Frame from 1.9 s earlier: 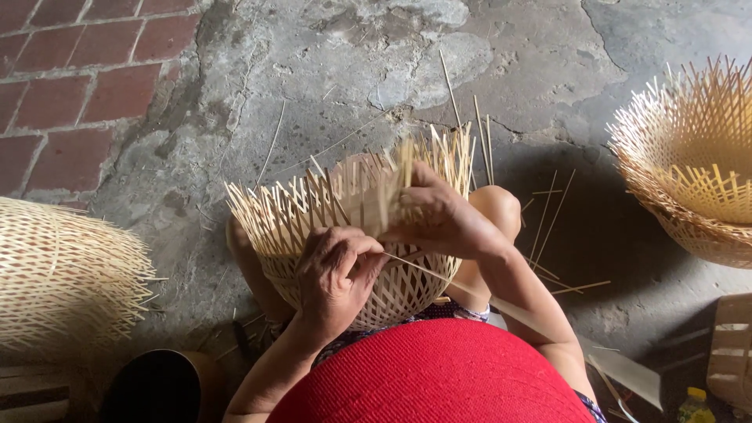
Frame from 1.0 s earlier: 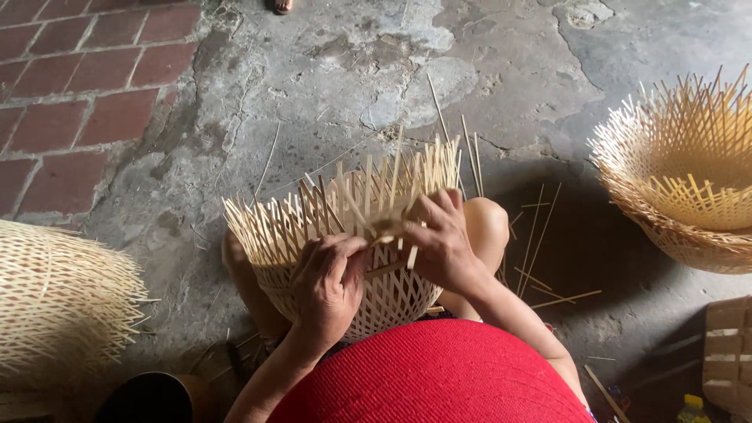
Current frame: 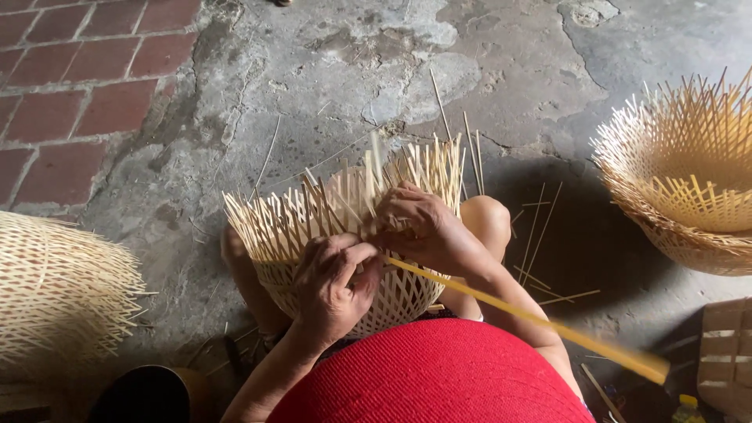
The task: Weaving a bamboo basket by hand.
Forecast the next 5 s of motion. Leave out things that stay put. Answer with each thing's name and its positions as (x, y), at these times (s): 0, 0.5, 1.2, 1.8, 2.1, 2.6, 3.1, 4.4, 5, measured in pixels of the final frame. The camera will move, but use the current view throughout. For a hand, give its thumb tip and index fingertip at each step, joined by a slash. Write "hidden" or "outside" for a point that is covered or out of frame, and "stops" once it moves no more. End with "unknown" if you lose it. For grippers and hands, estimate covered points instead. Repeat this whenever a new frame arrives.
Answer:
partly woven bamboo basket: (349, 244) (348, 245) (356, 248) (399, 257) (470, 291) (365, 242) (368, 241) (371, 238) (365, 243)
long flat bamboo weaving strip: (517, 311) (419, 212) (420, 218) (483, 231) (537, 302) (429, 219) (428, 224) (426, 233) (432, 235)
left hand: (379, 257)/(371, 250) (368, 248)/(365, 243) (368, 241)/(358, 248) (411, 252)/(410, 257) (430, 262)/(428, 255) (387, 222)/(375, 231) (388, 221)/(376, 222) (377, 253)/(358, 235) (403, 266)/(396, 244)
right hand: (378, 245)/(371, 212) (389, 260)/(380, 248) (433, 211)/(426, 205) (477, 241)/(476, 229) (538, 310)/(540, 300) (437, 214)/(447, 209) (428, 222)/(436, 216) (438, 225)/(445, 230) (439, 232)/(444, 234)

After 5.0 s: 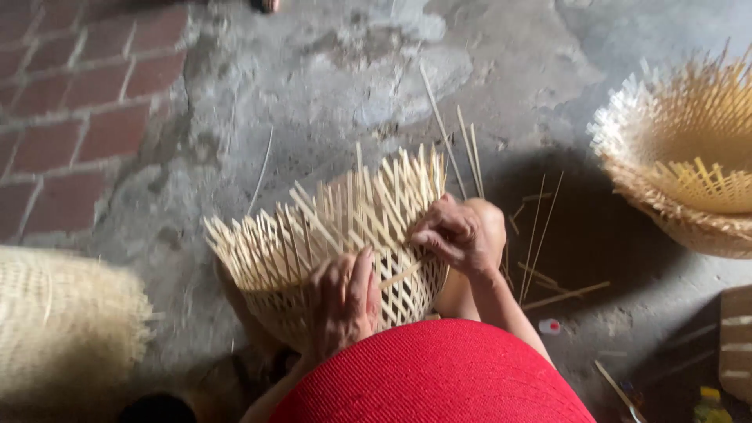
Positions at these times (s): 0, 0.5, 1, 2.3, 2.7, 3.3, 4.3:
partly woven bamboo basket: (338, 258) (336, 260) (336, 259) (343, 262) (343, 266) (346, 255) (348, 247)
long flat bamboo weaving strip: (405, 246) (409, 256) (410, 257) (409, 272) (411, 272) (454, 243) (438, 238)
right hand: (413, 242)/(419, 244) (419, 250)/(424, 251) (420, 253)/(424, 251) (417, 254)/(425, 248) (437, 244)/(443, 233) (486, 235)/(490, 215) (452, 236)/(459, 206)

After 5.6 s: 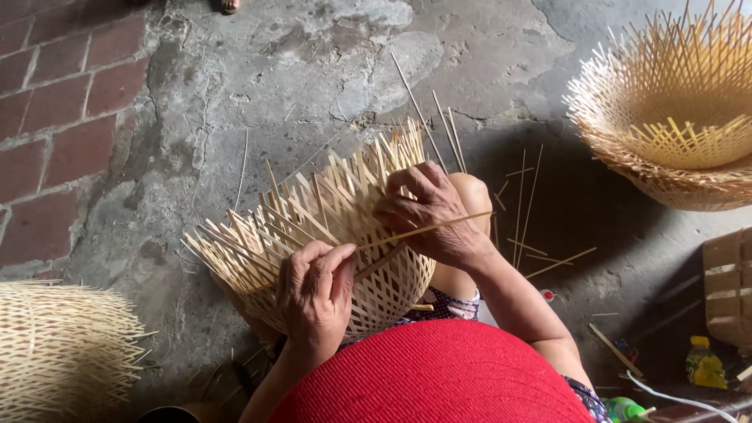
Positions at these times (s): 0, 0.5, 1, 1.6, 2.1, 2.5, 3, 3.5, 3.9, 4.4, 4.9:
partly woven bamboo basket: (327, 241) (328, 238) (327, 240) (323, 247) stops
long flat bamboo weaving strip: (417, 231) (420, 232) (416, 230) (415, 231) (420, 246) (412, 256) (422, 245) (394, 216) (370, 234) stops
left hand: (351, 262)/(345, 246) (348, 258)/(344, 242) (347, 258)/(340, 243) (351, 260)/(342, 245) (349, 260)/(340, 251) (349, 258)/(339, 254) (352, 259)/(339, 255) (348, 257)/(338, 247) (345, 252)/(340, 246) (347, 259)/(338, 252) (333, 278)/(329, 262)
right hand: (381, 226)/(378, 208) (383, 220)/(376, 202) (380, 232)/(372, 206) (382, 237)/(380, 219) (372, 238)/(373, 216) (363, 244)/(357, 219) (351, 252)/(334, 229) (371, 265)/(363, 255) (378, 227)/(380, 199) (392, 220)/(406, 211) (392, 223)/(402, 212)

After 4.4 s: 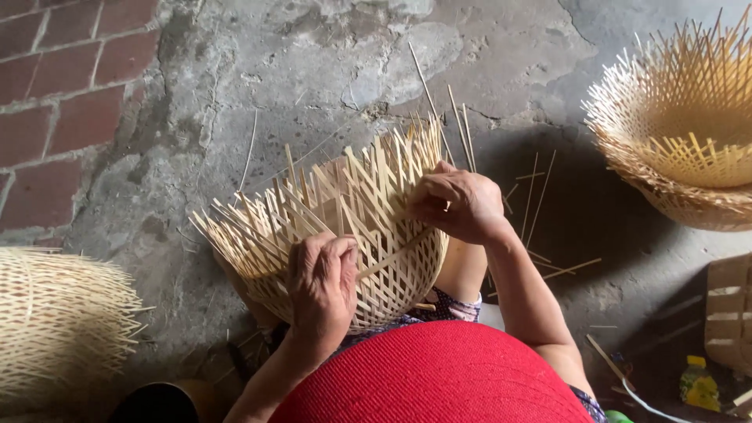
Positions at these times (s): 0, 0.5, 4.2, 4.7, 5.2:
partly woven bamboo basket: (331, 235) (332, 235) (369, 210) stops
left hand: (358, 244)/(350, 236) (344, 261)/(343, 245) unknown
right hand: (405, 209)/(420, 202) (405, 212)/(416, 202) (408, 204)/(410, 197) (412, 203)/(411, 197) (412, 196)/(410, 188)

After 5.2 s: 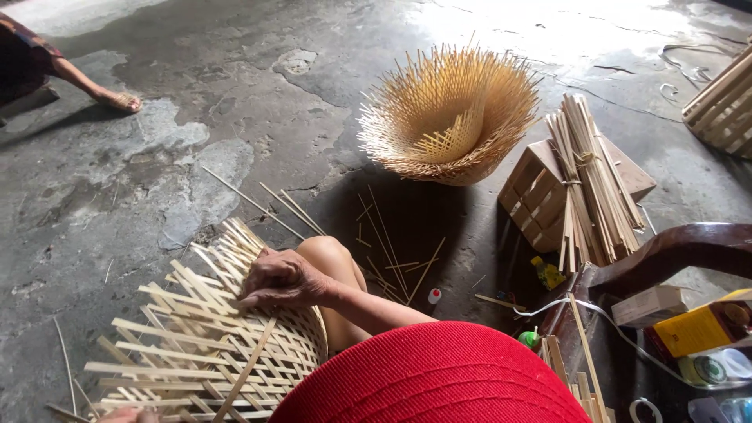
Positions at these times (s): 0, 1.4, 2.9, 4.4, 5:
partly woven bamboo basket: (217, 338) (182, 352) (202, 380) stops
right hand: (251, 302)/(247, 296) (256, 306)/(254, 296) (262, 300)/(270, 294) (257, 307)/(265, 299) (255, 309)/(263, 300)

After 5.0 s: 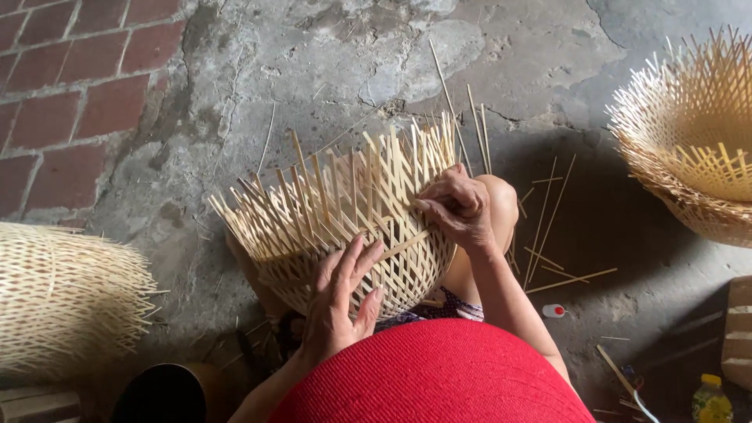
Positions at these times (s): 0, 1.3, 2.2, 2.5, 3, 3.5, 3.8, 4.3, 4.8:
long flat bamboo weaving strip: (394, 216) (410, 228) (415, 244) (406, 246) (401, 253) (408, 224) (403, 225) (394, 231) (387, 232)
left hand: (379, 286)/(353, 242) (257, 262)/(248, 256) (374, 248)/(369, 238) (376, 248)/(370, 238) (375, 248)/(367, 242) (378, 244)/(367, 236) (378, 245)/(369, 237) (357, 277)/(338, 252) (369, 305)/(332, 263)
right hand: (414, 204)/(425, 200) (452, 199)/(462, 173) (394, 237)/(386, 198) (395, 237)/(388, 214) (381, 243)/(376, 217) (389, 244)/(397, 240) (416, 215)/(429, 213) (413, 219)/(436, 220) (410, 219)/(432, 220)

